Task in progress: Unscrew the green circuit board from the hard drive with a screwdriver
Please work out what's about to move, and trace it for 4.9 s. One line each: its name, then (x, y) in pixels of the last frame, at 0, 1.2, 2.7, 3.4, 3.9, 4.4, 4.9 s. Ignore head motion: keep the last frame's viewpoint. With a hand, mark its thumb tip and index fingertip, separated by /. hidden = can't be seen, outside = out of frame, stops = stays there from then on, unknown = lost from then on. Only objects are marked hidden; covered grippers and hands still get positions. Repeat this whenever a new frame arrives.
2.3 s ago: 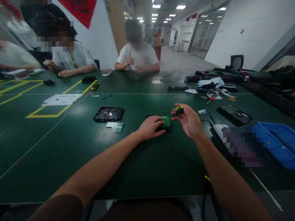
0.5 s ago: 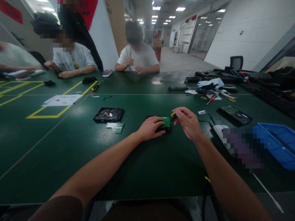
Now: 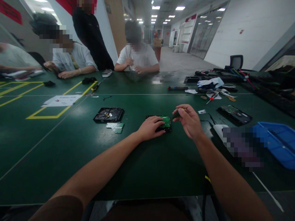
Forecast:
black and yellow screwdriver: (178, 115) (176, 115) (176, 115) (176, 114) (176, 113) (174, 113) (172, 114)
right hand: (179, 110)/(177, 109) (180, 108)/(175, 110) (179, 109)/(173, 108) (173, 110)/(174, 111) (176, 108)/(176, 107) (177, 106)/(175, 106) (169, 106)/(169, 110)

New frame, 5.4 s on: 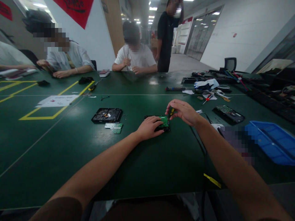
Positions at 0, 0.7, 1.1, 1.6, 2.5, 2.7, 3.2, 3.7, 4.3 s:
right hand: (170, 104)/(169, 107) (175, 106)/(175, 109) (177, 106)/(176, 109) (178, 106)/(174, 108) (178, 106)/(174, 108) (177, 107)/(174, 110) (179, 106)/(173, 109) (178, 107)/(175, 109) (178, 107)/(176, 109)

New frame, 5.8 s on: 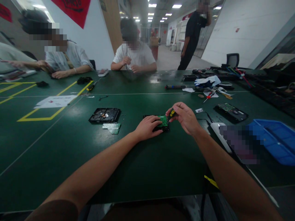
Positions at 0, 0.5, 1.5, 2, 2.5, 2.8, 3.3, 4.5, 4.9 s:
right hand: (175, 106)/(174, 108) (175, 106)/(172, 108) (172, 107)/(171, 109) (174, 106)/(170, 107) (176, 105)/(172, 108) (173, 107)/(169, 109) (175, 106)/(171, 108) (174, 106)/(168, 107) (172, 108)/(171, 110)

